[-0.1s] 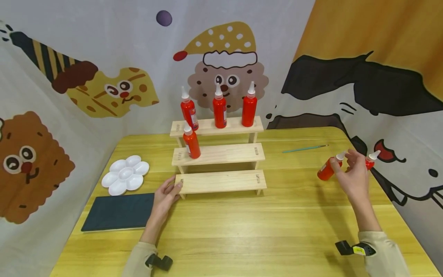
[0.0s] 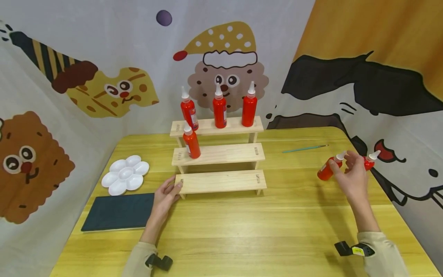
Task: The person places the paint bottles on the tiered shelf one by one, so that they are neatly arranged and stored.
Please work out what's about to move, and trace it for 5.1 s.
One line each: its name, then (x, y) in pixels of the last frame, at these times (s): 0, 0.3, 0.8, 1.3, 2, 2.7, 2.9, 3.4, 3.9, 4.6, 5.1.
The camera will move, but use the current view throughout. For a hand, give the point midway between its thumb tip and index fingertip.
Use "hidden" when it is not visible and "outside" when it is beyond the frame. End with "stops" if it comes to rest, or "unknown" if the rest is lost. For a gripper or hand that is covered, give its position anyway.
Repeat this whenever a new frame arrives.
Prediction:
red paint bottle: (330, 168) (330, 167) (330, 167) (327, 163) (315, 154) (300, 150) (295, 150) (276, 147) (254, 143) (225, 139) (220, 140)
right hand: (343, 156) (338, 161) (336, 162) (333, 158) (318, 149) (302, 146) (297, 146) (278, 141) (255, 137) (223, 134) (217, 135)

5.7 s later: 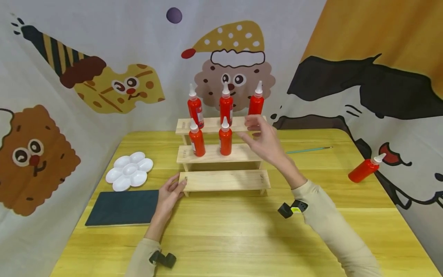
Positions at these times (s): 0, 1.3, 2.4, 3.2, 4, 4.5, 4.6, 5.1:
red paint bottle: (365, 169) (365, 169) (365, 169) (368, 168) (365, 169) (360, 162) (357, 161) (345, 156)
right hand: (244, 127) (340, 122) (385, 146) (375, 162) (372, 164) (364, 158) (362, 156) (349, 151)

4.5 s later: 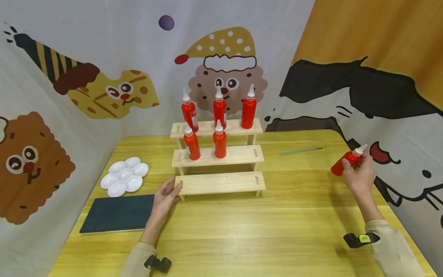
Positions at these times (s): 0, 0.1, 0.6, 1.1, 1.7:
red paint bottle: (347, 161) (345, 160) (332, 156) (319, 154) (298, 147)
right hand: (355, 157) (352, 155) (340, 150) (324, 149) (300, 143)

